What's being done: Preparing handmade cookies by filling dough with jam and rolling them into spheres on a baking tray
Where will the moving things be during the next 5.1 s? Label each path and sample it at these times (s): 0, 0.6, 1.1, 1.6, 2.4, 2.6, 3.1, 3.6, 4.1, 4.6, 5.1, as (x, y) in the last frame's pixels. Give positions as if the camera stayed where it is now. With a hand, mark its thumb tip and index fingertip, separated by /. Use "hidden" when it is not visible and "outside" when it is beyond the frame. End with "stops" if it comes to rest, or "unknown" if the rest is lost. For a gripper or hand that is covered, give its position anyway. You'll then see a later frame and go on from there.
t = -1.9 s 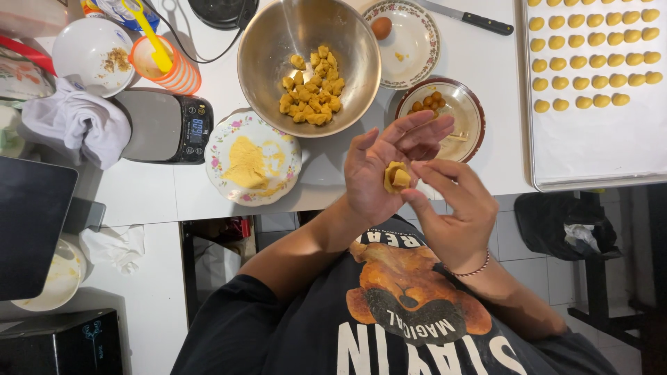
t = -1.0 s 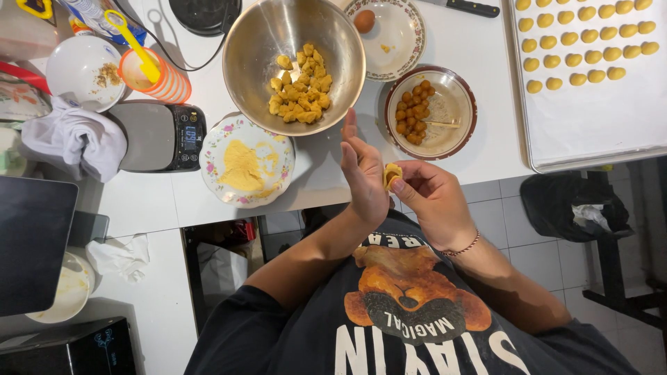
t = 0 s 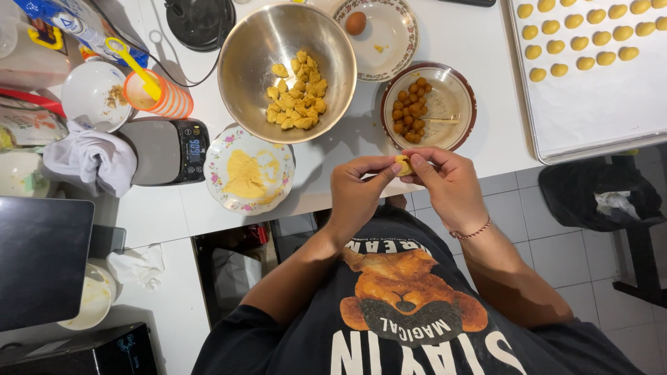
jam-filled yellow dough ball: (402, 165) (402, 161) (402, 162) (404, 162) (412, 157) (412, 161) (413, 165) (417, 170) (427, 166) (421, 171) (420, 168)
left hand: (400, 164)/(391, 154) (395, 156)/(396, 144) (399, 157)/(397, 147) (399, 156)/(400, 149) (408, 165)/(406, 147) (409, 165)/(405, 147) (408, 170)/(409, 151) (410, 174)/(411, 153) (424, 190)/(409, 148) (423, 185)/(417, 166) (420, 184)/(405, 143)
right hand: (414, 157)/(403, 152) (411, 164)/(407, 148) (409, 161)/(408, 151) (405, 170)/(410, 154) (417, 166)/(416, 150) (417, 167)/(417, 151) (417, 175)/(424, 172) (421, 177)/(429, 166) (437, 170)/(437, 152) (421, 180)/(426, 161) (426, 174)/(429, 155)

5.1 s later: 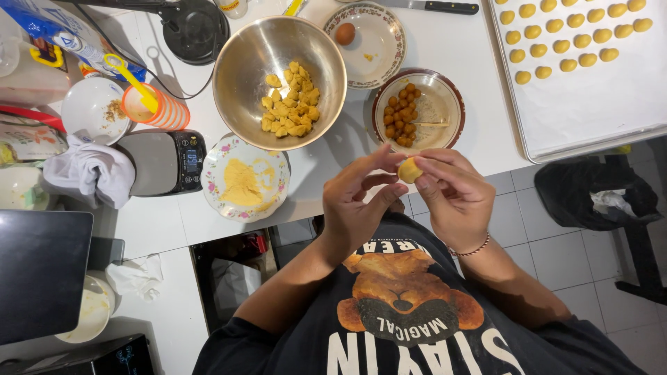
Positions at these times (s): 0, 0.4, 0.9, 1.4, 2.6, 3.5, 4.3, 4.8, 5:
jam-filled yellow dough ball: (410, 170) (407, 176) (404, 168) (397, 161) (527, 149) hidden (435, 208) (448, 233) (475, 227)
left hand: (410, 185)/(393, 146) (405, 177)/(406, 169) (405, 173)/(400, 159) (395, 159)/(390, 145) (475, 105)/(541, 107) (532, 125)/(601, 106) (432, 153)/(474, 139) (427, 170)/(497, 168) (439, 175)/(507, 174)
right hand: (416, 176)/(419, 157) (416, 176)/(412, 164) (420, 163)/(410, 159) (397, 176)/(402, 141) (518, 195)/(497, 93) (520, 188)/(510, 125) (444, 303)/(444, 194) (420, 323)/(441, 216) (424, 342)/(433, 226)

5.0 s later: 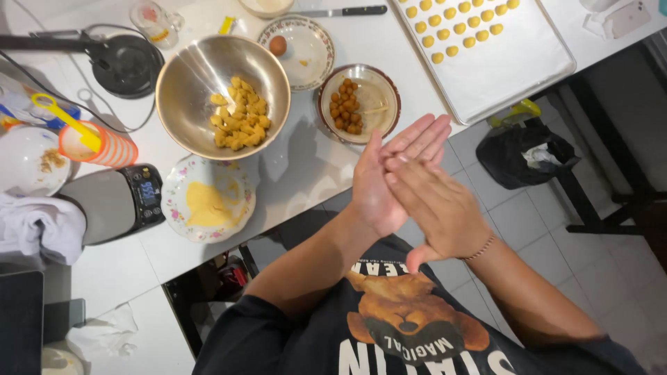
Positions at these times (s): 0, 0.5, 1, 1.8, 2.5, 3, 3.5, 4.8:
jam-filled yellow dough ball: (420, 167) (469, 147) (513, 129) hidden hidden (467, 89) (451, 79) (436, 95)
left hand: (379, 130)/(433, 119) (415, 115)/(466, 106) (504, 80)/(540, 67) (562, 77)/(610, 53) (508, 47)/(556, 29) (463, 40)/(495, 30) (427, 45)/(469, 41) (416, 57)/(459, 48)
right hand: (403, 273)/(384, 170) (443, 257)/(428, 156) outside/(573, 97) (607, 198)/(573, 102) (562, 178)/(528, 81) (564, 135)/(538, 40) (464, 156)/(462, 63) (440, 97)/(432, 77)

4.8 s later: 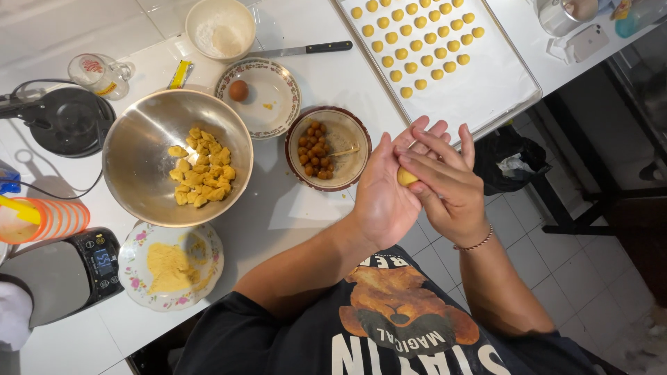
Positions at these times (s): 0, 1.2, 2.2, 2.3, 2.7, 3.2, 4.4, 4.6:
jam-filled yellow dough ball: (406, 176) (410, 173) (415, 182) (417, 180) (415, 178) (419, 180) (407, 168) (408, 172)
left hand: (383, 135)/(428, 119) (392, 148)/(427, 125) (418, 167)/(436, 134) (418, 164)/(436, 130) (418, 156)/(439, 121) (415, 150)/(441, 119) (396, 125)/(437, 106) (384, 124)/(444, 109)
right hand: (409, 186)/(400, 161) (408, 177)/(422, 170) (427, 170)/(437, 161) (445, 169)/(452, 154) (411, 189)/(426, 159) (417, 180)/(421, 162) (430, 221)/(428, 142) (433, 218)/(416, 151)

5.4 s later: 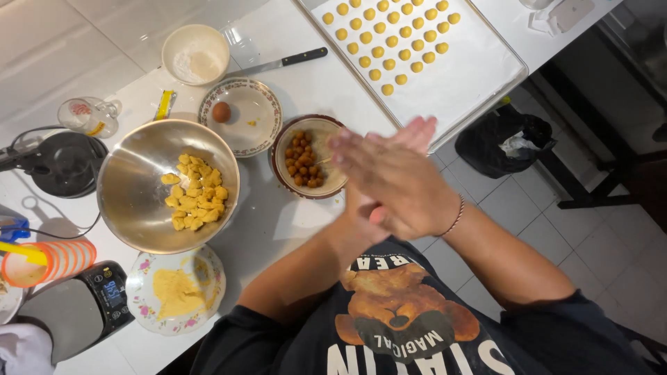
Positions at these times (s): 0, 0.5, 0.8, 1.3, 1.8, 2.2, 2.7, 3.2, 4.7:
jam-filled yellow dough ball: hidden hidden (402, 155) (459, 88) (516, 43) (519, 49) (522, 43) (512, 34) (457, 47)
left hand: (378, 157)/(414, 125) (381, 115)/(426, 100) (399, 116)/(421, 99) (429, 65)/(466, 50) (480, 15)/outside (464, 29)/outside (490, 13)/outside (481, 5)/outside (360, 143)/(366, 121)
right hand: (381, 211)/(347, 155) (390, 192)/(361, 124) (438, 149)/(437, 116) (473, 89)/(466, 70) (531, 45)/(522, 15) (531, 54)/(525, 34) (538, 43)/(534, 27) (566, 22)/outside (457, 54)/(456, 39)

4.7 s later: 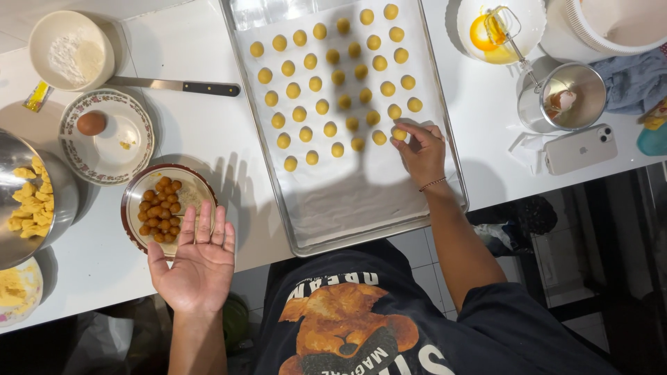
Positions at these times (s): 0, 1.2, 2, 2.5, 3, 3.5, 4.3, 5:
small yellow dough lump: (24, 173) (24, 173) (24, 173) (24, 173) (24, 173) (24, 173) outside outside
left hand: (151, 241)/(192, 207) (127, 260)/(165, 221) (60, 303)/(97, 257) outside outside outside outside outside
right hand: (394, 141)/(398, 125) (394, 140)/(395, 123) (437, 147)/(438, 123) (326, 190)/(324, 167) (40, 232)/(12, 224) (51, 166)/(24, 155) outside outside

